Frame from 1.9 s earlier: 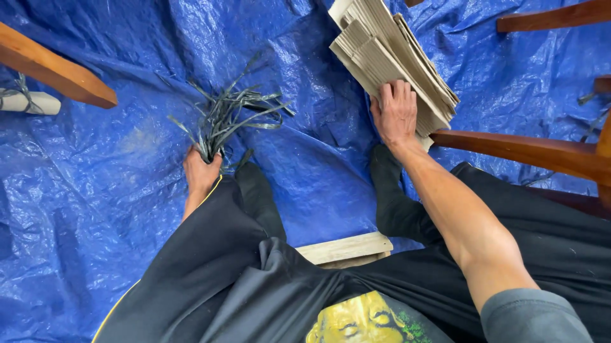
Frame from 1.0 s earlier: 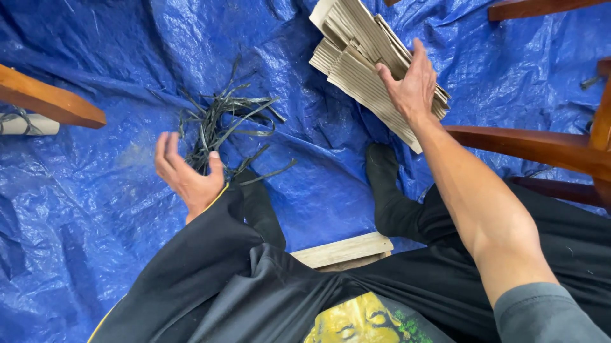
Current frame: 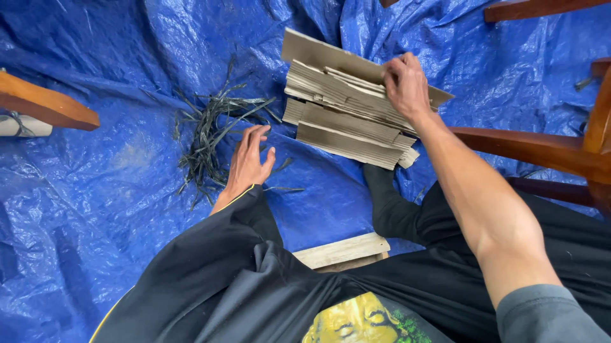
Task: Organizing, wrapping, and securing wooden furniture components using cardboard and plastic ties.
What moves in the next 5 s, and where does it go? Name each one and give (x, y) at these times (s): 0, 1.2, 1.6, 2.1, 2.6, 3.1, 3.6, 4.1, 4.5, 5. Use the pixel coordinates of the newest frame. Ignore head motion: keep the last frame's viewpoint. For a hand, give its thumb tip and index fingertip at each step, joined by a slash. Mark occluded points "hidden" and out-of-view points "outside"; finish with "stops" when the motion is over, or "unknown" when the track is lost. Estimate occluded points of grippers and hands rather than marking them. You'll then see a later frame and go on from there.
stack of cardboard pieces: (353, 110) (345, 124) (343, 125) (348, 111) (352, 99) (353, 101) (355, 95) stops
wide cardboard sheet: (358, 65) (372, 44) stops
curled cardboard sleeve: hidden hidden hidden hidden hidden (321, 127) (317, 124) (327, 125) (327, 130) (309, 99)
left hand: (271, 151)/(267, 126) (260, 149)/(255, 128) (259, 150)/(255, 129) (284, 154)/(283, 137) (291, 149)/(288, 136) (284, 120)/(269, 100) (276, 118)/(263, 98) (283, 128)/(277, 114) (283, 130)/(276, 117) (259, 114)/(258, 105)
right hand: (386, 75)/(386, 70) (364, 90)/(365, 84) (368, 95)/(367, 84) (324, 138)/(332, 129) (342, 127)/(336, 119) (338, 114)/(331, 110) (337, 128)/(336, 120) (340, 141)/(348, 124) (344, 146)/(353, 127) (354, 98)/(343, 84)

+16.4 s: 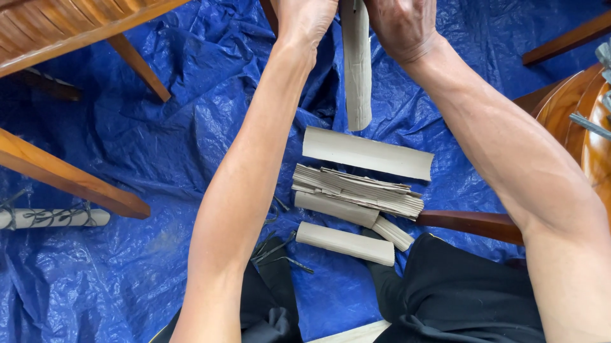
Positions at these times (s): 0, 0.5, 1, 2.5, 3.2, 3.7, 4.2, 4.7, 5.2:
single plastic tie: hidden hidden hidden (271, 111) hidden hidden (383, 21) (374, 22) (371, 9)

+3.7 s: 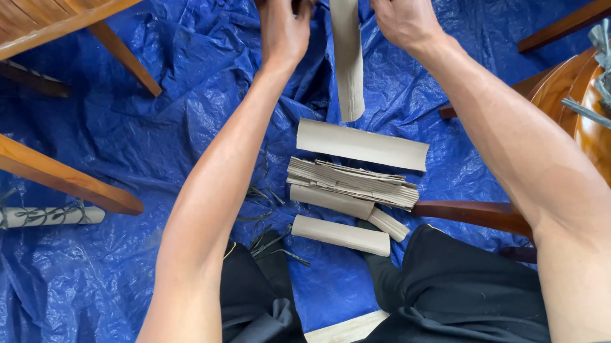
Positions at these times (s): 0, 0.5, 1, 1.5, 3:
single plastic tie: hidden (358, 23) (349, 25) (344, 12) hidden
left hand: outside outside/(301, 3) (332, 35)/(327, 33) (344, 10)/(338, 11) outside
right hand: outside/(374, 6) (372, 19)/(355, 15) (358, 2)/outside (351, 15)/(342, 3) outside

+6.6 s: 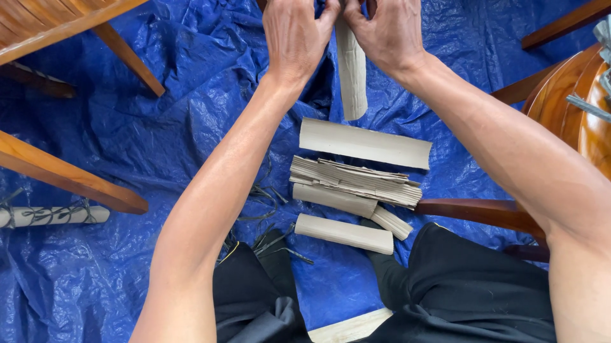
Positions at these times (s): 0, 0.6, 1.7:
right hand: (348, 0)/(358, 6) outside/(351, 2) (367, 6)/(380, 33)

